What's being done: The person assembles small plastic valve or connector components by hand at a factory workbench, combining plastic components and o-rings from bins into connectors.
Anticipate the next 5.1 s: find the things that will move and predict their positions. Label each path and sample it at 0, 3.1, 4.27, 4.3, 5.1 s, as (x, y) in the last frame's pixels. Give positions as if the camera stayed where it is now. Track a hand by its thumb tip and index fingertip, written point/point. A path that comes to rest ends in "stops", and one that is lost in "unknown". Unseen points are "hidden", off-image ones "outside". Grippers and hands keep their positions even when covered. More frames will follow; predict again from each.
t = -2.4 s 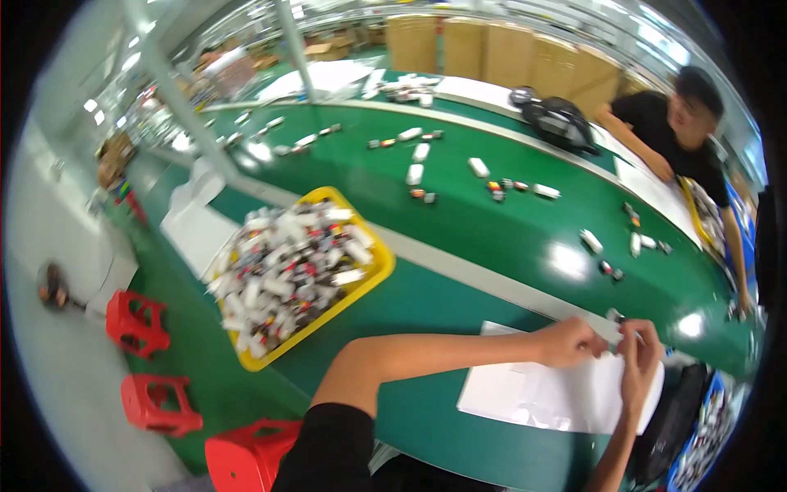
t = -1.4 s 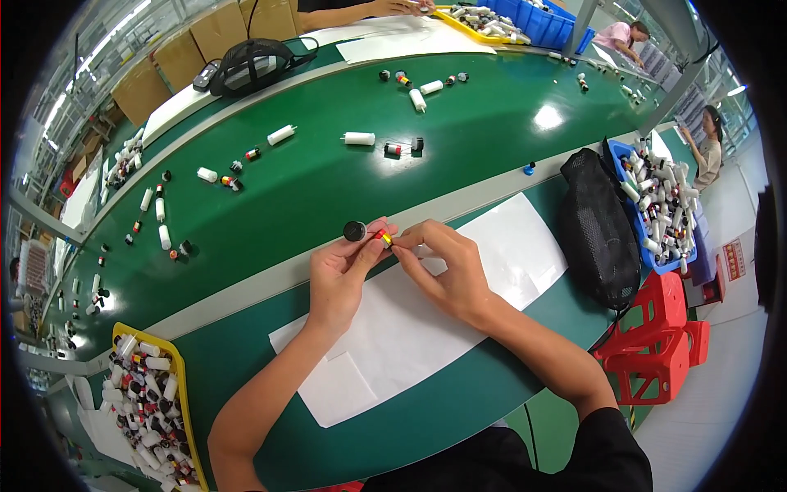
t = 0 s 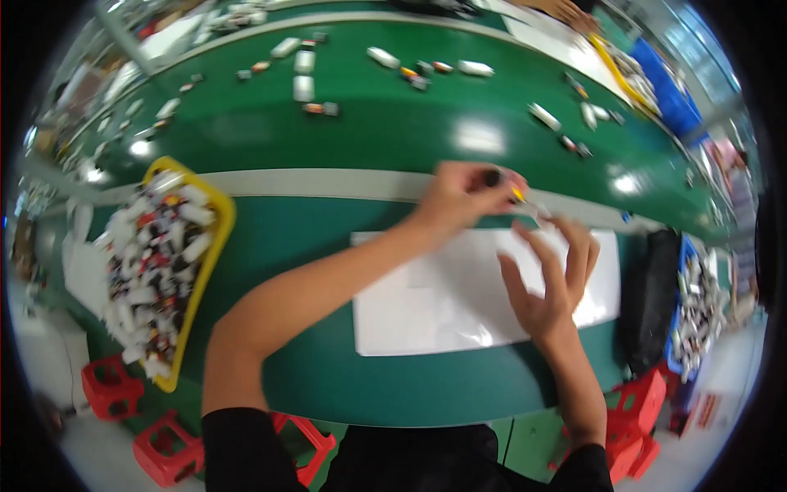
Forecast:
wired component with yellow band and black cap: (513, 192) (497, 198) (521, 215) (522, 214) (515, 222)
small white foam sticker: hidden hidden (541, 214) (544, 214) (519, 229)
left hand: (511, 188)/(519, 188) (503, 199)/(511, 194) (522, 208)/(527, 205) (523, 207)/(527, 205) (511, 225)/(517, 224)

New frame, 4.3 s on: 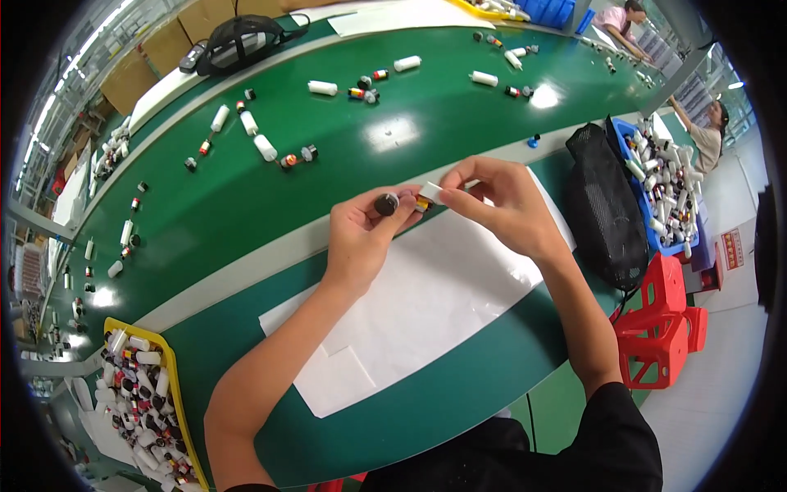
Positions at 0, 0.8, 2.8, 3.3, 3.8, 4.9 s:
wired component with white cylinder and red band: (500, 85) (500, 85) (500, 85) (500, 85) (500, 85) (517, 77)
small white foam sticker: (432, 193) (419, 220) hidden hidden hidden hidden
left hand: (411, 197)/(418, 189) (412, 218)/(420, 212) unknown
right hand: (445, 201)/(448, 200) (437, 218)/(432, 205) (650, 122)/(646, 118) (623, 124)/(620, 120) (590, 74)/(596, 73) (511, 70)/(515, 80)

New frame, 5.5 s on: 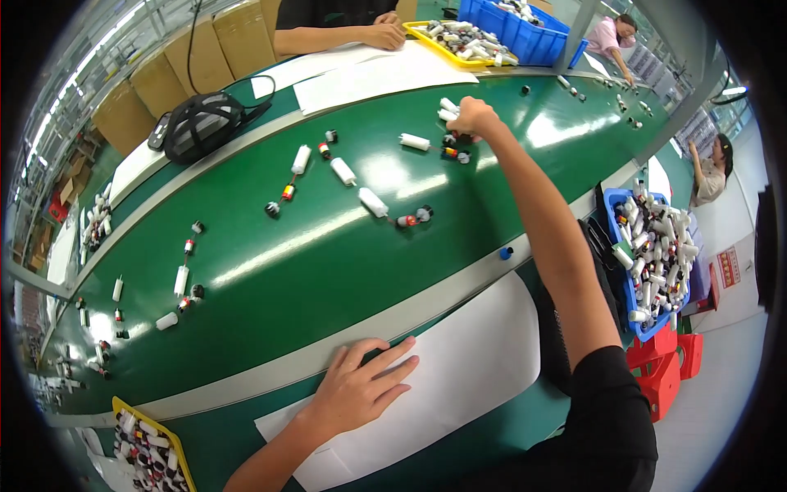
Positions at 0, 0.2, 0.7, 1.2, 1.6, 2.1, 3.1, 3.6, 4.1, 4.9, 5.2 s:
wired component with white cylinder and red band: (455, 113) (452, 128) (455, 153) (701, 201) (635, 211) hidden hidden hidden hidden hidden hidden
wired component with white cylinder and red band: (453, 124) (435, 131) (470, 164) (727, 231) (647, 223) hidden hidden hidden hidden hidden hidden
wired component with white cylinder and yellow band: (434, 148) (434, 148) (453, 174) (698, 214) (632, 223) hidden hidden hidden hidden hidden hidden
wired component with white cylinder and grey-black cap: (393, 214) (393, 214) (393, 214) (393, 214) (393, 214) (430, 204) hidden hidden hidden (290, 424) (268, 407)
left hand: (407, 389)/(415, 365) (407, 385)/(416, 363) (394, 382)/(405, 361) (386, 374)/(395, 354) (394, 378)/(405, 358) (408, 405)/(421, 387) unknown
right hand: (449, 127)/(464, 119) (444, 140)/(452, 130) (437, 175)/(452, 152) (678, 206)/(688, 205) (627, 220)/(638, 206) (429, 191)/(436, 176) unknown

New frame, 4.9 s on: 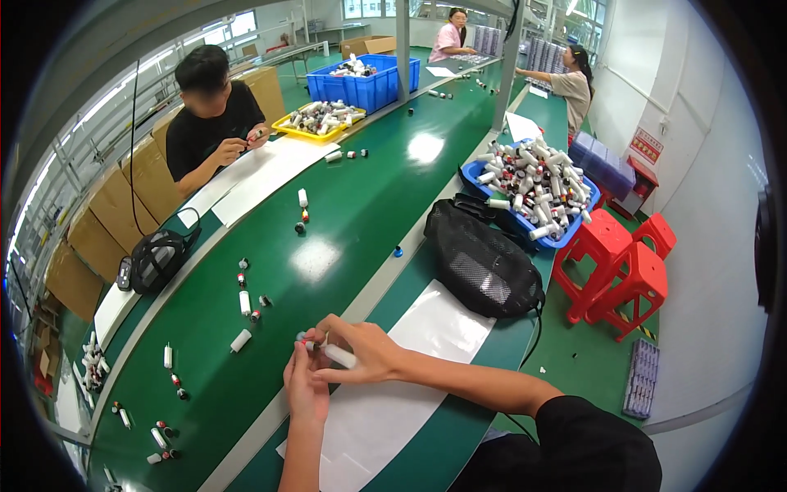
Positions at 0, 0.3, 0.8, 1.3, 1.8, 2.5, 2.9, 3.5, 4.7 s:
wired component with white cylinder and grey-black cap: (325, 349) (311, 349) (298, 357) (291, 364) (278, 392) (288, 377) (293, 376) (298, 377) (314, 363)
white foam sticker strip: hidden hidden (342, 472) (342, 472) (339, 471) (327, 448) (338, 369) (347, 388) (410, 355)
left hand: (296, 345)/(312, 334) (297, 349)/(302, 334) (313, 351)/(311, 333) (301, 349)/(310, 336) (303, 343)/(312, 335) (305, 347)/(313, 335) (311, 348)/(318, 336) (314, 351)/(322, 339) (304, 356)/(311, 345)
right hand: (321, 373)/(324, 339) (324, 358)/(319, 344) (326, 350)/(331, 346) (321, 358)/(323, 347) (353, 461)/(338, 457) (337, 430)/(338, 427) (344, 350)/(347, 345) (351, 375)/(356, 368) (407, 349)/(403, 333)

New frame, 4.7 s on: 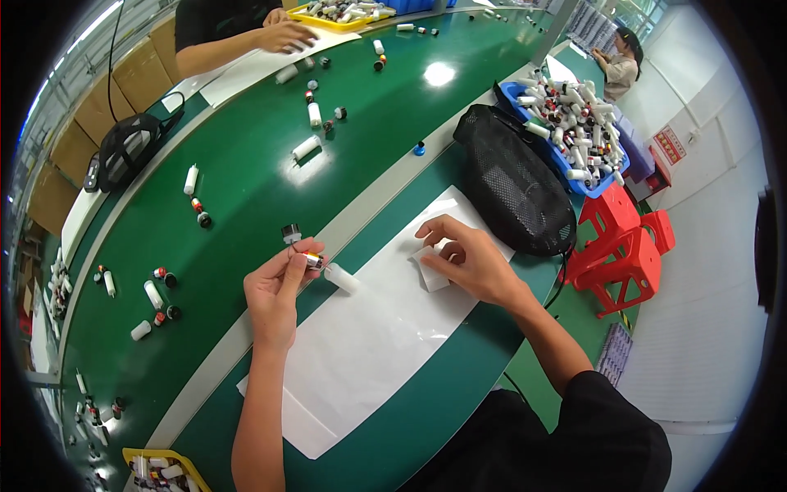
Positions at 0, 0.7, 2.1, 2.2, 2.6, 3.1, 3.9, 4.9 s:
wired component with white cylinder and grey-black cap: (316, 261) (318, 262) (309, 273) (304, 271) (314, 267) (312, 271) (307, 289) (417, 149)
white foam sticker strip: (433, 268) (427, 269) (402, 299) stops
small white foam sticker: hidden hidden hidden hidden (345, 253) (317, 282) (305, 289) (419, 147)
left hand: (298, 253)/(309, 240) (300, 253)/(312, 238) (297, 263)/(307, 254) (291, 262)/(299, 250) (297, 264)/(308, 249) (301, 266)/(310, 251) (305, 279)/(310, 260) (323, 305)/(326, 285)
right hand: (428, 260)/(425, 240) (426, 259)/(420, 246) (416, 228)/(401, 210) (390, 237)/(361, 214) (365, 243)/(363, 240) (326, 272)/(328, 262) (313, 280)/(316, 272) (429, 151)/(432, 156)

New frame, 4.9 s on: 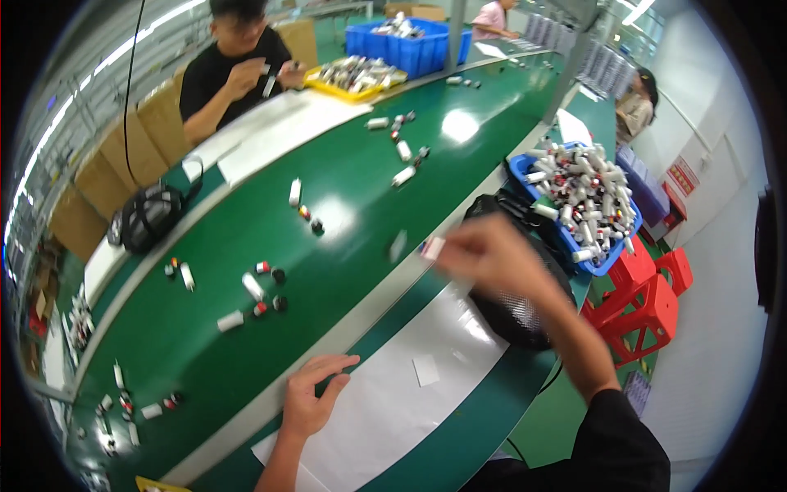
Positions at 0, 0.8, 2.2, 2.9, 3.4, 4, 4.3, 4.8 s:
wired component with white cylinder and red band: (401, 143) (316, 256) (296, 386) (305, 398) (371, 422) (387, 391) (396, 412) (396, 416)
long white glossy backing sheet: (387, 394) (387, 394) (387, 394) (387, 394) (387, 394) (349, 402) (343, 409) (343, 409)
small white foam sticker: hidden hidden hidden hidden hidden hidden (429, 379) (399, 402)
left hand: (348, 377)/(351, 361) (321, 370)/(330, 361) (296, 374)/(300, 353) (298, 390)/(310, 375) (356, 400)/(376, 384) (361, 379)/(384, 368) (390, 398)/(399, 384) (390, 393)/(392, 375)
right hand: (441, 255)/(444, 254) (323, 227)/(321, 211) (318, 381)/(317, 373) (411, 394)/(403, 381) (409, 395)/(405, 382) (420, 370)/(417, 358) (446, 371)/(439, 360) (407, 400)/(407, 384)

